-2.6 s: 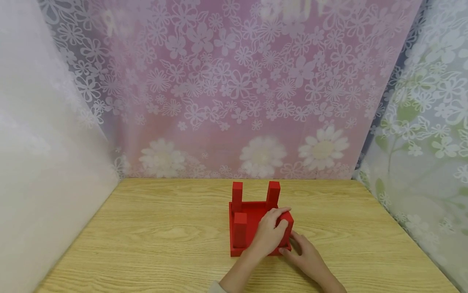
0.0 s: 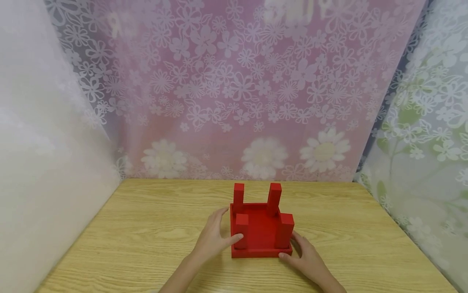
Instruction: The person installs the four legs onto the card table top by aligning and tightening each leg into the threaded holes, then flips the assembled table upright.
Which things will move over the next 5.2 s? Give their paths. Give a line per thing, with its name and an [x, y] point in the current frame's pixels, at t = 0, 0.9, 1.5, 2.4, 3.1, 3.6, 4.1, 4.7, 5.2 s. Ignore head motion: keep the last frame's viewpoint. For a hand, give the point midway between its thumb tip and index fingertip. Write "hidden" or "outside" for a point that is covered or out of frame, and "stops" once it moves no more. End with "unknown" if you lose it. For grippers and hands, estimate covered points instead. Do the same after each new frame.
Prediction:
small red table: [261, 228] [261, 228] [261, 226] [261, 223] [258, 222] [259, 221] [260, 217] [257, 211] [253, 210]
red square table leg: [284, 231] [284, 231] [284, 228] [283, 218] [280, 213] [282, 209] [280, 193] [276, 182] [271, 176]
left hand: [241, 219] [244, 236] [245, 233] [245, 228] [233, 221] [235, 221] [235, 219] [234, 213] [230, 210]
right hand: [287, 239] [281, 240] [282, 239] [289, 233] [286, 229] [287, 226] [288, 221] [286, 217] [285, 209]

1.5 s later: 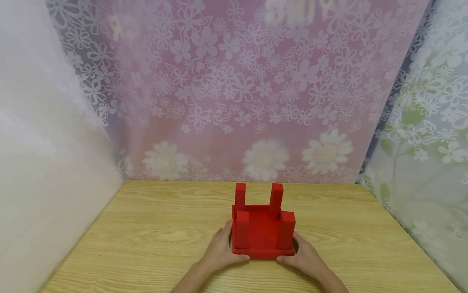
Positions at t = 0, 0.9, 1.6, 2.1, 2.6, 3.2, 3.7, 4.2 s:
small red table: [263, 229] [262, 225] [259, 225] [260, 224] [261, 220] [258, 214] [254, 213] [249, 212]
red square table leg: [286, 230] [284, 220] [282, 215] [283, 212] [282, 195] [278, 184] [273, 178] hidden
left hand: [246, 235] [246, 230] [235, 223] [236, 223] [237, 221] [235, 215] [231, 212] [226, 207]
right hand: [284, 241] [290, 236] [288, 231] [289, 228] [290, 224] [287, 220] [287, 212] [283, 205]

